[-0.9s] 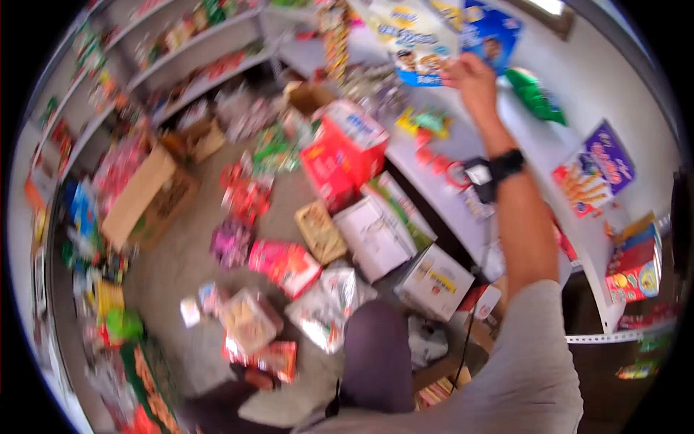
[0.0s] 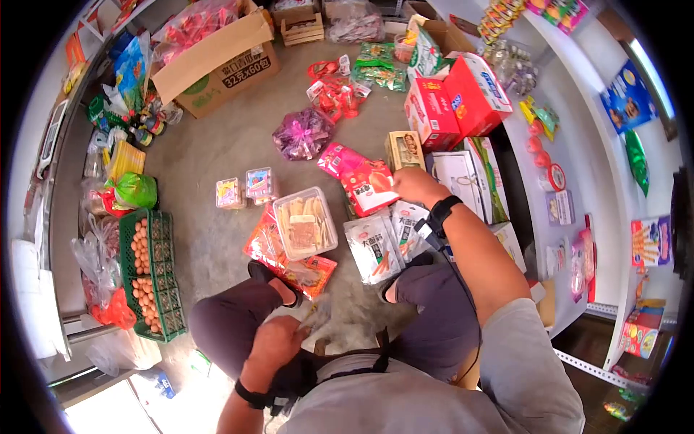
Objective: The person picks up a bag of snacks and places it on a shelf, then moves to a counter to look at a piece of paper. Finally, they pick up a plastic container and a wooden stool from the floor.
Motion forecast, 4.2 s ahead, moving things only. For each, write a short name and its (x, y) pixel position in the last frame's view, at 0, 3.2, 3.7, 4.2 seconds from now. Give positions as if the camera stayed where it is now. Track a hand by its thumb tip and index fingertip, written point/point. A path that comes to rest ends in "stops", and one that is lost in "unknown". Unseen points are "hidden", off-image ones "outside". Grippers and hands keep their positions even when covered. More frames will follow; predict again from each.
white and blue cartoon snack pouch: (312, 317) hidden (293, 335) (180, 329)
pink snack bag: (347, 165) hidden (617, 96) (617, 96)

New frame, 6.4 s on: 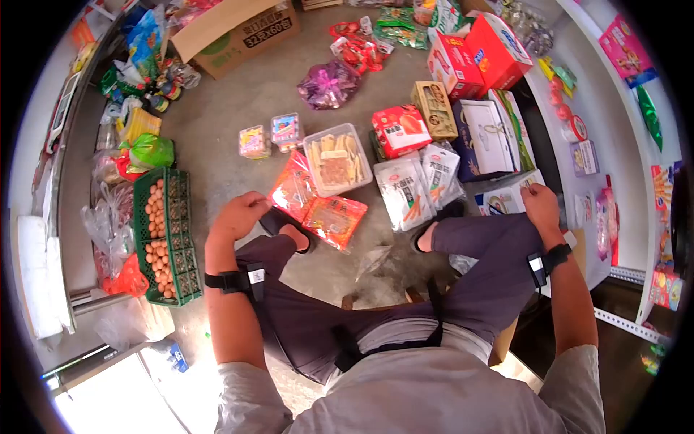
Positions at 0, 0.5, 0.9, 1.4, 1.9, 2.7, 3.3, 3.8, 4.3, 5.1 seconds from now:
small clear candy tub with blue label: (286, 129) (286, 129) (286, 129) (287, 129) (290, 136) (504, 239) (611, 239) (591, 246) hidden hidden
left hand: (268, 204)/(264, 205) (265, 214)/(262, 213) (260, 171)/(256, 168) (292, 133)/(283, 130) (278, 135)/(270, 136) (507, 292)/(537, 244) (424, 288)/(421, 274) (404, 292)/(399, 275) (303, 212)/(295, 209) (267, 143)/(241, 137)
right hand: (526, 188)/(530, 194) (524, 186)/(527, 190) (532, 198)/(532, 195) (534, 188)/(535, 185) (537, 177)/(539, 172) (550, 246)/(529, 217) (613, 241)/(619, 240) (600, 244)/(599, 239) (590, 219)/(594, 205) (504, 169)/(513, 156)

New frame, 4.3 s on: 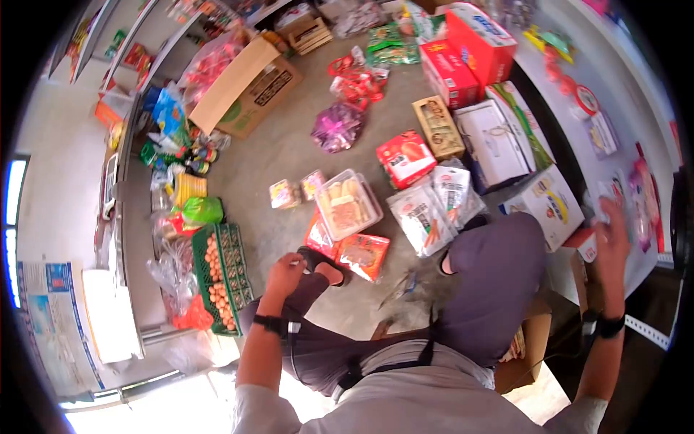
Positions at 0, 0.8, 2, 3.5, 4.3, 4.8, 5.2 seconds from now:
small clear candy tub with yellow-pink label: (283, 194) (284, 193) (562, 237) hidden hidden (628, 268) (628, 268)
small clear candy tub with yellow-pink label: (313, 183) (313, 183) (313, 183) (313, 183) (314, 184) (272, 158) (503, 264)
left hand: (305, 263)/(302, 260) (292, 197)/(270, 195) (486, 322)/(499, 261) (300, 225)/(295, 221) (333, 192)/(320, 187) (284, 165)/(274, 160) (446, 299)/(480, 224)
right hand: (601, 224)/(605, 203) (470, 196)/(486, 175) (585, 253)/(603, 228) (521, 233)/(527, 210) (500, 201)/(521, 189) (501, 211)/(514, 184) (512, 272)/(522, 222)

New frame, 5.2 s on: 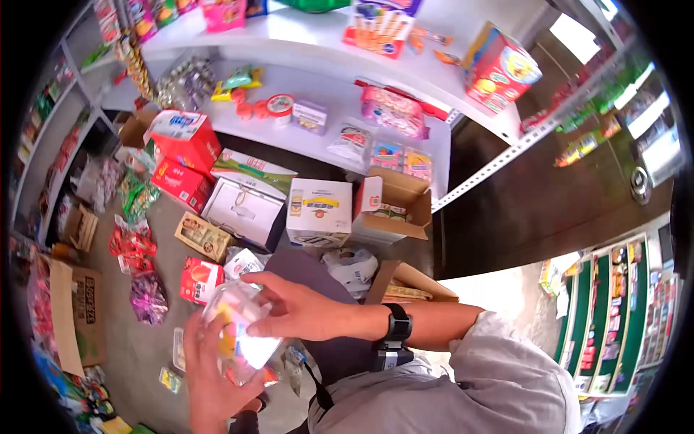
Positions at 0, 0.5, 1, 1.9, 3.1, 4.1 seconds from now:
small clear candy tub with yellow-pink label: (241, 329) (430, 146) (424, 155) hidden (421, 161) (421, 161)
small clear candy tub with green-yellow label: (170, 380) (170, 380) (170, 380) (170, 380) (224, 330) (390, 139)
left hand: (254, 372)/(210, 319) (266, 391)/(239, 374) (274, 398)/(254, 385) (172, 386)/(163, 394) (242, 365)/(187, 340) (295, 400)/(282, 392)
right hand: (256, 325)/(245, 282) (446, 146)/(439, 145) (436, 156)/(442, 158) (246, 289)/(242, 258) (252, 325)/(249, 285) (398, 126)/(395, 122)

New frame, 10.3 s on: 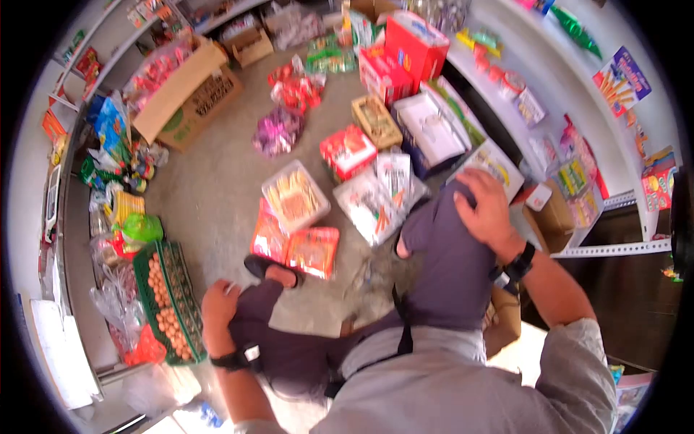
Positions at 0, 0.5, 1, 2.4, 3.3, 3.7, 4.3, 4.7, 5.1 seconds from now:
white and blue cartoon snack pouch: (364, 278) (364, 278) (323, 245) (187, 101) hidden hidden hidden hidden hidden
left hand: (239, 287)/(233, 283) (346, 292)/(337, 289) (296, 261)/(300, 258) (181, 121)/(186, 128) unknown
right hand: (462, 197)/(463, 176) (467, 194)/(466, 177) (471, 199)/(471, 182) (347, 237)/(375, 206) unknown

